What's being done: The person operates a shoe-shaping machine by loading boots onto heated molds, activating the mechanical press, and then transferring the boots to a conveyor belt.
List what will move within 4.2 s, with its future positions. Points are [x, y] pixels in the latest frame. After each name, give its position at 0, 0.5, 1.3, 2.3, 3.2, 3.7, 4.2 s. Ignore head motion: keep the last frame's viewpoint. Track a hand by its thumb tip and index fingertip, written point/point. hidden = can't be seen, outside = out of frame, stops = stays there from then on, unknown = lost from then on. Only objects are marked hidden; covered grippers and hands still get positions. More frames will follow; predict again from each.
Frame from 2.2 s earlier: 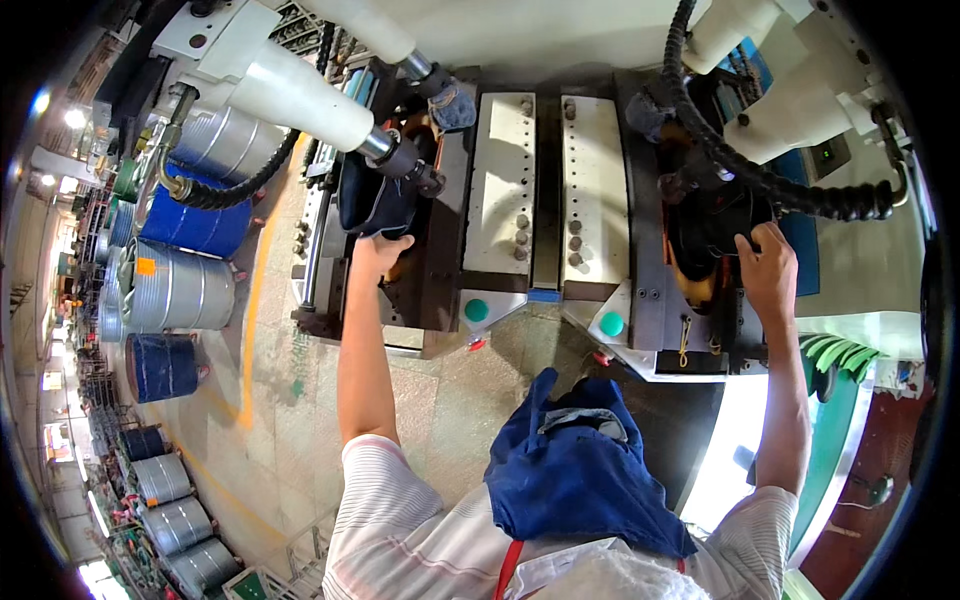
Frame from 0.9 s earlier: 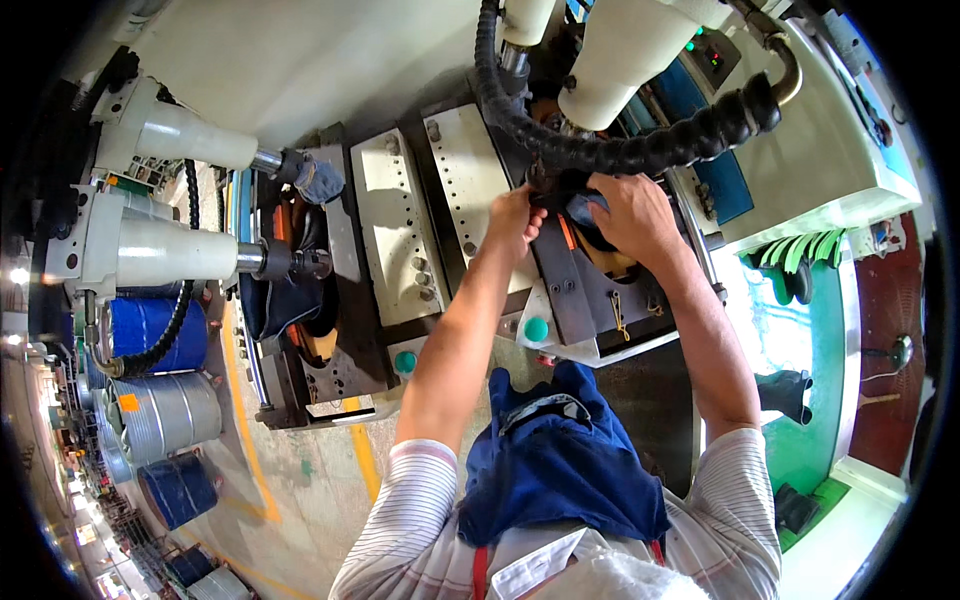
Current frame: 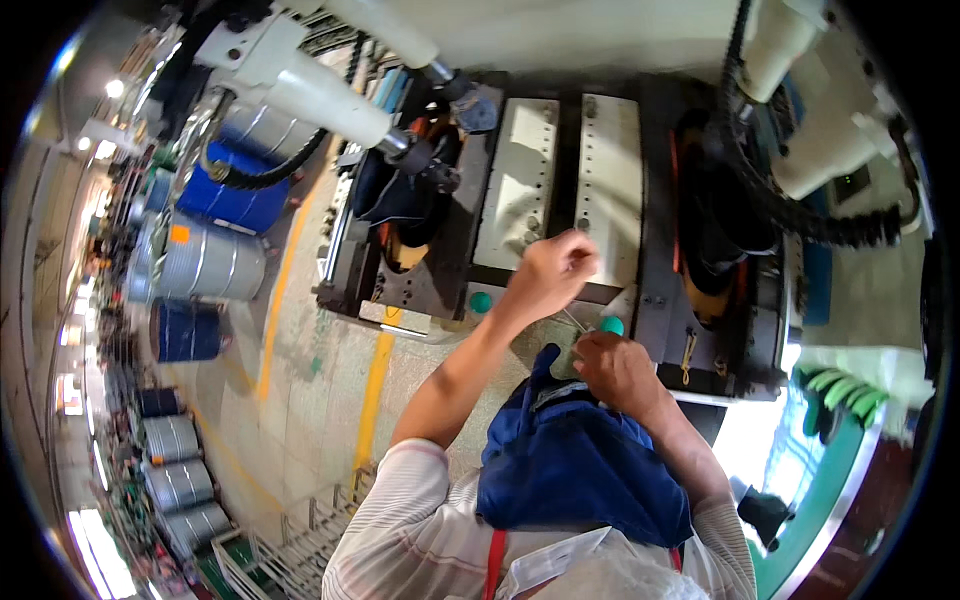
black leather boot: [402, 192] [406, 194] [424, 199] [420, 195] [390, 175] stops
left hand: [596, 260]/[592, 259] [380, 181]/[387, 173] [421, 163]/[451, 140] [425, 158]/[419, 146] [336, 161]/[341, 152] [465, 351]/[469, 339] [702, 495]/[706, 489]
right hand: [580, 366]/[586, 362] [433, 269]/[406, 216] [488, 261]/[494, 226] [499, 184]/[501, 167] [481, 357]/[485, 350] [606, 434]/[609, 429] [668, 531]/[672, 526]

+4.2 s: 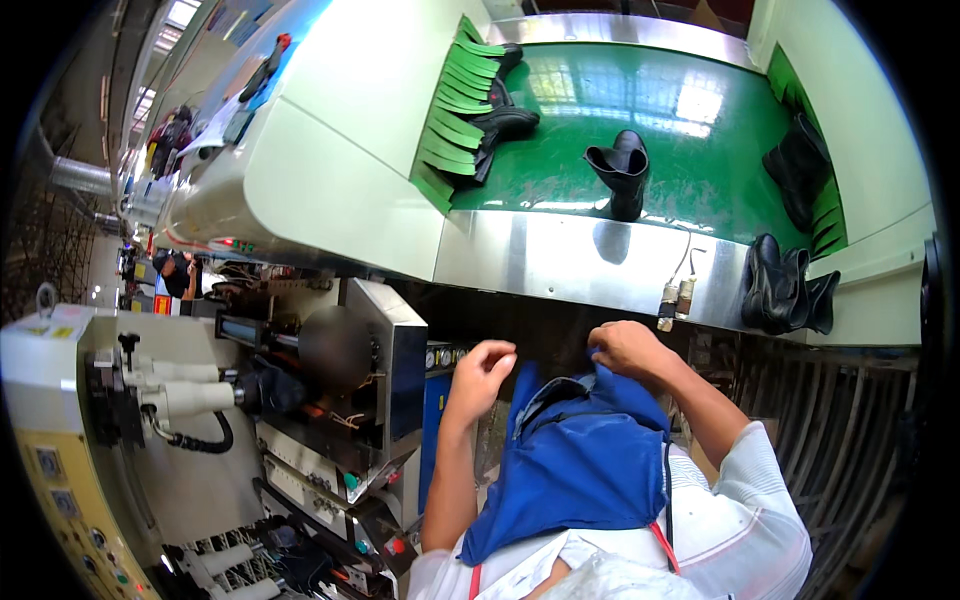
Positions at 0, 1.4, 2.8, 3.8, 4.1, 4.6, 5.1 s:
black leather boot: [622, 172] [633, 165] [639, 203] stops
black leather boot: [499, 132] [503, 138] [559, 235] [570, 176] [570, 167] [583, 190] [590, 207]
black leather boot: [504, 72] [504, 72] [504, 72] [500, 78] [506, 79] [505, 92] [525, 181]
left hand: [511, 359]/[511, 350] [484, 184]/[477, 186] [552, 200]/[549, 198] [512, 121]/[510, 108] [511, 111]/[503, 101] [490, 99]/[488, 102] [514, 206]/[511, 220]
right hand: [596, 358]/[596, 348] [641, 139]/[650, 138] [602, 209]/[609, 192] [617, 239]/[626, 239] [613, 244]/[621, 244] [626, 238]/[641, 254] [618, 226]/[631, 237]

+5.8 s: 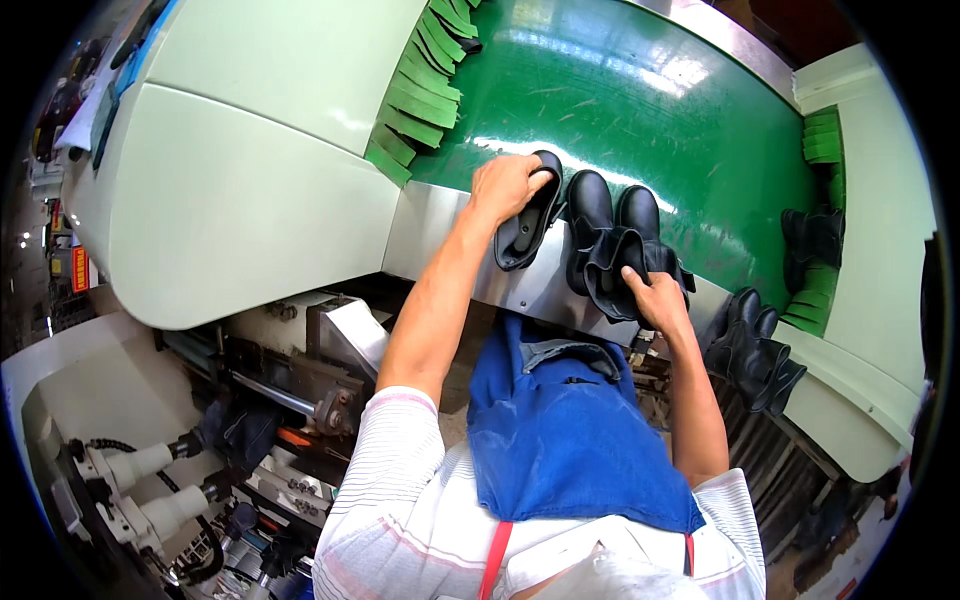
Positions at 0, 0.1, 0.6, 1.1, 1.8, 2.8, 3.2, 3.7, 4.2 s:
black leather boot: hidden hidden hidden hidden [291, 587] [293, 538] [313, 589] [342, 584] [537, 514]
black leather boot: [240, 432] [240, 432] [240, 432] [240, 432] [240, 432] [236, 451] [318, 590] [694, 96] [742, 125]
black leather boot: [648, 243] [650, 243] [610, 237] [595, 252] hidden hidden hidden [597, 275] [597, 275]
black leather boot: [600, 247] [598, 244] [554, 242] [535, 280] hidden hidden hidden [540, 281] [540, 281]
black leather boot: [528, 213] [529, 212] [488, 251] [472, 261] hidden hidden hidden [469, 264] [469, 264]
left hand: [551, 176]/[534, 175] [550, 182]/[534, 182] [513, 232]/[498, 226] [459, 301]/[438, 288] [355, 518]/[343, 512] [288, 544]/[289, 540] outside/[301, 599] [305, 587]/[305, 587] [440, 483]/[403, 506]
right hand: [630, 271]/[640, 291] [624, 261]/[639, 284] [571, 283]/[592, 291] [550, 308]/[568, 308] [357, 482]/[328, 470] [176, 423]/[193, 408] unknown

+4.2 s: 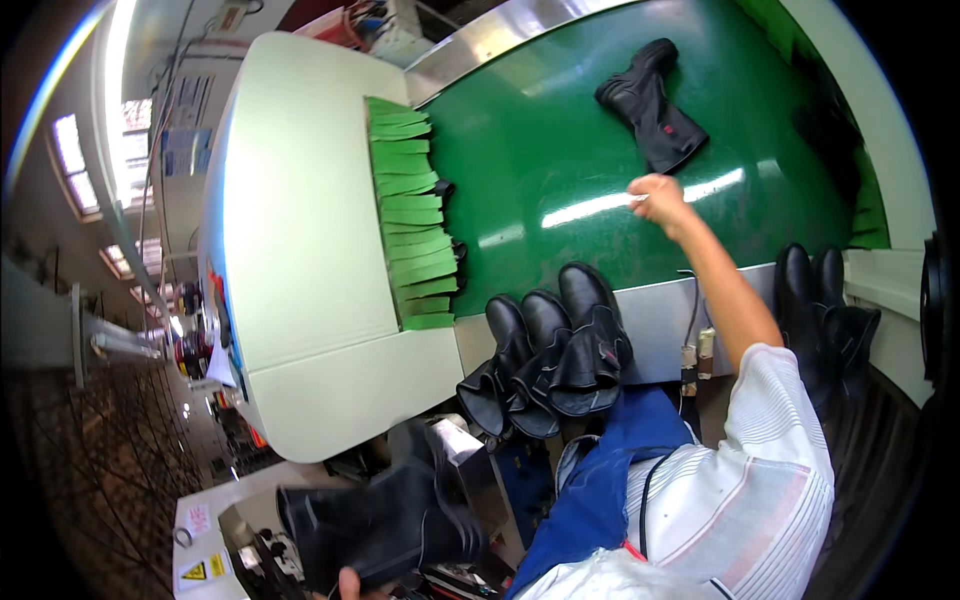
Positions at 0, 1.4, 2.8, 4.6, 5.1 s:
black leather boot: [382, 517] [678, 154] stops
black leather boot: [591, 342] [583, 344] [598, 337] [452, 504] [384, 540]
black leather boot: [495, 367] [494, 365] [501, 352] outside outside
left hand: [377, 506]/[368, 515] [493, 409]/[478, 398] [525, 389]/[511, 392] outside outside
right hand: [632, 189]/[628, 187] [607, 363]/[585, 328] [612, 374]/[630, 359] [364, 521]/[350, 497] [338, 526]/[317, 501]

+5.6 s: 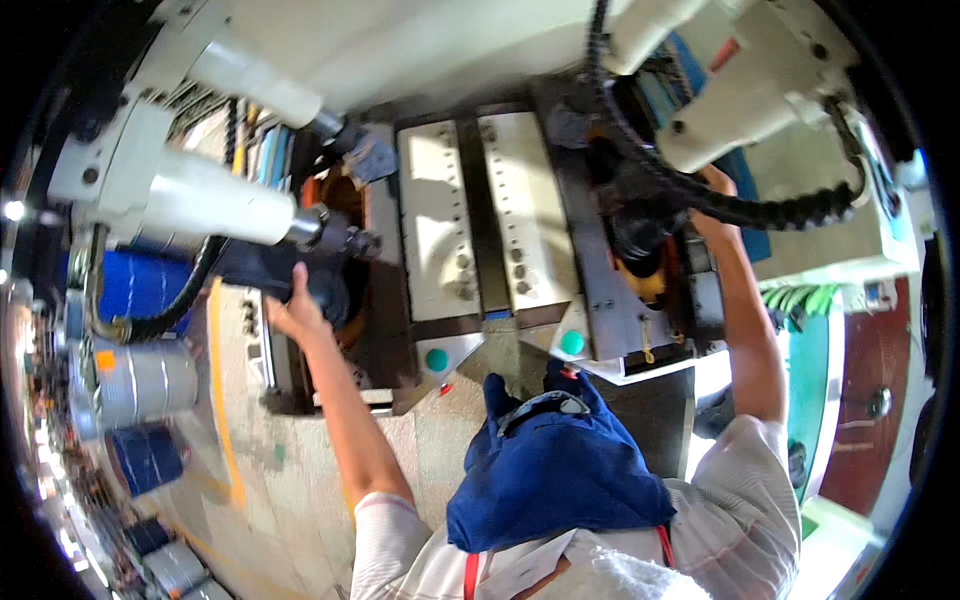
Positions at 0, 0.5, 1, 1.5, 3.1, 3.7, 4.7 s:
black leather boot: [653, 217] [648, 218] [644, 233] [640, 243] [668, 197] stops
black leather boot: [293, 273] [304, 256] [313, 261] [313, 261] [295, 268] [357, 256] [315, 268]
left hand: [301, 264]/[282, 267] [328, 265]/[307, 258] [574, 302]/[573, 280] [596, 252]/[606, 222] [270, 270]/[269, 255] [339, 240]/[354, 201] [246, 345]/[231, 329]
right hand: [683, 182]/[688, 168] [703, 196]/[712, 173] [632, 279]/[631, 264] [670, 237]/[668, 229] [338, 292]/[303, 270] [405, 279]/[401, 254] [519, 424]/[521, 410]

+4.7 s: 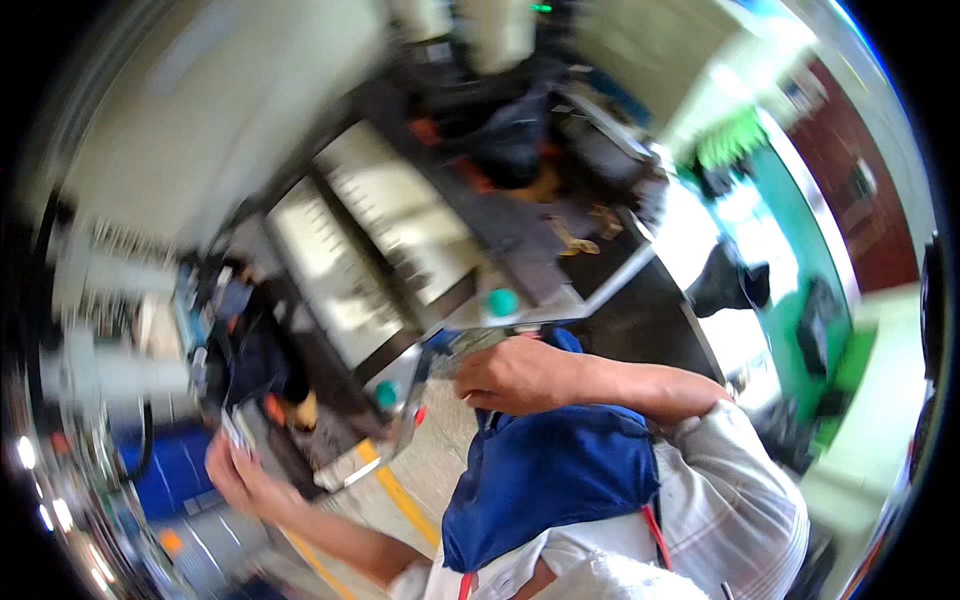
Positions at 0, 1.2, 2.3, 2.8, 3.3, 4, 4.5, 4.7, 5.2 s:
black leather boot: [727, 282] [731, 279] [736, 306] [755, 292] [744, 302] stops
black leather boot: hidden [759, 190] [742, 158] [730, 248] [725, 244] [710, 273] stops
black leather boot: hidden [756, 166] [756, 166] [756, 166] [756, 166] [760, 163] [780, 166] [764, 181] [767, 196]
left hand: [234, 445]/[219, 437] [737, 262]/[726, 258] [722, 151]/[722, 144] [711, 253]/[710, 231] [734, 226]/[721, 225] [731, 179]/[739, 168] [760, 166]/[754, 164] [743, 189]/[736, 192] [748, 217]/[742, 220]
right hand: [474, 404]/[471, 391] [757, 299]/[754, 277] [765, 319]/[769, 313] [778, 293]/[781, 282] [746, 264]/[741, 241] [773, 280]/[771, 272] [783, 279]/[782, 269] [785, 251]/[791, 232] [767, 232]/[764, 230]

